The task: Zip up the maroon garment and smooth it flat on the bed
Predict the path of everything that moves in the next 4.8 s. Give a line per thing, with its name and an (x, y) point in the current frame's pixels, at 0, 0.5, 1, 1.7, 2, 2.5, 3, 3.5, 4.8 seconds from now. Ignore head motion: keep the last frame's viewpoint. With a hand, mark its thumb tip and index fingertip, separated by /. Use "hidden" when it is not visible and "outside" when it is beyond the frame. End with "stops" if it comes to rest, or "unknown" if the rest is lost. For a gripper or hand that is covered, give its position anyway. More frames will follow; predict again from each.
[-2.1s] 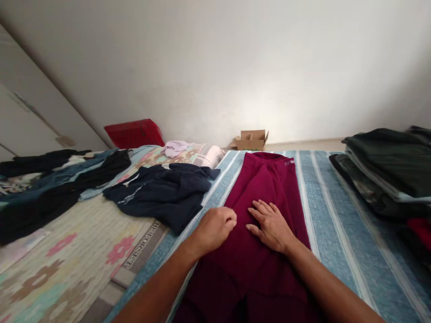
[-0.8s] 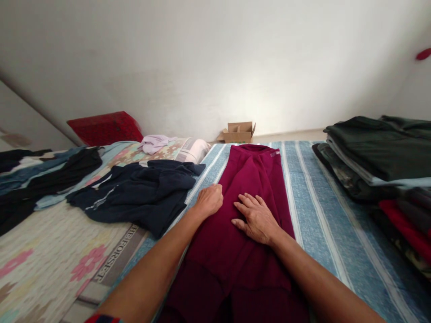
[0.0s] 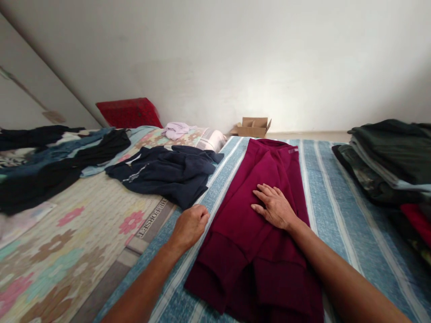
left hand: (205, 214)/(206, 222) (253, 210)/(254, 202) (255, 215)/(250, 199) (254, 217)/(250, 198) (240, 213)/(236, 196) (203, 235)/(197, 224) (216, 252)/(214, 254) (217, 260)/(223, 245) (231, 207)/(227, 208)
right hand: (252, 206)/(253, 192) (254, 206)/(255, 192) (252, 204)/(252, 191) (251, 202)/(250, 188) (250, 202)/(250, 188) (253, 215)/(254, 196) outside/(245, 284) (262, 313)/(246, 282) unknown

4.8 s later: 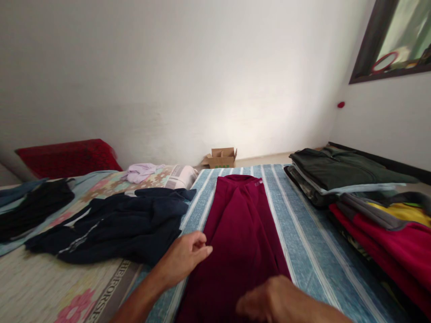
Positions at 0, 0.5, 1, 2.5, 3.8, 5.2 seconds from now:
maroon zip-up jacket: (238, 248) (238, 248) (240, 229) (241, 276) (246, 293) (240, 263)
left hand: (211, 249)/(207, 251) (225, 185)/(220, 183) unknown

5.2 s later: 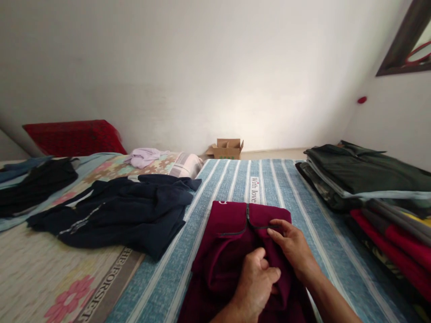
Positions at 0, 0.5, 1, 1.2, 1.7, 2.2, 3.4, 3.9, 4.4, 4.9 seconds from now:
maroon zip-up jacket: (246, 262) (248, 262) (248, 275) (252, 275) (254, 280) (252, 282) (252, 286) stops
left hand: (283, 273)/(278, 263) (281, 276)/(279, 268) (285, 282)/(284, 268) (287, 280)/(286, 270) (291, 281)/(291, 275) (292, 285)/(290, 283) (264, 227)/(266, 228) (260, 224)/(262, 227) (261, 225)/(264, 227) (260, 230)/(262, 229)
right hand: (267, 229)/(269, 223) (268, 230)/(274, 229) (270, 238)/(273, 245) (265, 243)/(270, 243) (267, 244)/(270, 243) (269, 242)/(271, 241) (268, 238)/(270, 240) (268, 242)/(270, 243) (271, 242)/(268, 245) (274, 243)/(269, 246)

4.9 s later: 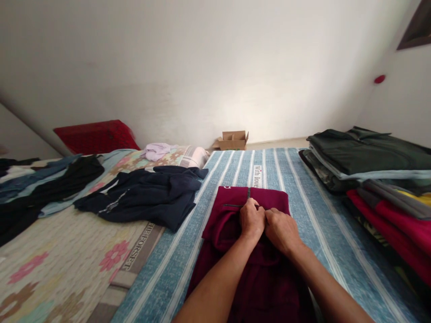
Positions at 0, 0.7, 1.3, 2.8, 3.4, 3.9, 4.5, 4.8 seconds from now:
left hand: (259, 209)/(260, 208) (235, 221)/(234, 220) (227, 220)/(231, 222) (233, 216)/(235, 210) stops
right hand: (269, 218)/(266, 221) (263, 217)/(266, 220) (246, 209)/(248, 210) (243, 204)/(241, 205) (241, 217)/(238, 215) outside (244, 226)/(239, 227) (240, 213)/(237, 209)

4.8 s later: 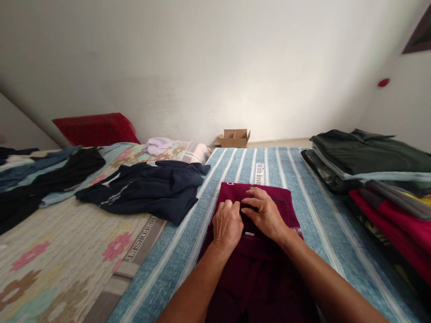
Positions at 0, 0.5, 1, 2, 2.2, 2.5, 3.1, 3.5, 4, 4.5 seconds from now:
left hand: (235, 210)/(239, 209) (236, 212)/(239, 210) (235, 213)/(239, 206) (238, 210)/(239, 210) (236, 210)/(239, 212) (237, 209)/(239, 212) (238, 208)/(238, 208) (227, 207)/(233, 197) (212, 218)/(233, 205) (207, 222)/(228, 205)
right hand: (243, 208)/(241, 204) outside (249, 209)/(236, 206) (245, 206)/(246, 209) (245, 206)/(245, 209) (246, 204)/(246, 207) (291, 216)/(282, 210) (296, 243)/(274, 217) (294, 245)/(272, 215) (268, 218)/(261, 211)

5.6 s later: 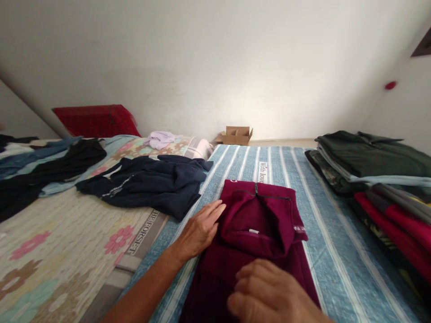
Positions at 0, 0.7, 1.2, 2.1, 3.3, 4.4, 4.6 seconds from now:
maroon zip-up jacket: (256, 249) (256, 249) (256, 249) (255, 242) (252, 205) (253, 200) (253, 200)
left hand: (213, 222)/(227, 206) (211, 234)/(230, 210) (212, 231)/(230, 210) (222, 226)/(232, 200) (238, 153)/(239, 153) (254, 164)/(248, 161) (254, 163)/(248, 161)
right hand: (238, 318)/(228, 321) (296, 240)/(280, 223) (294, 236)/(280, 223) (300, 206)/(287, 199) (282, 156)/(283, 158) (266, 170)/(262, 163) (266, 171)/(263, 163)

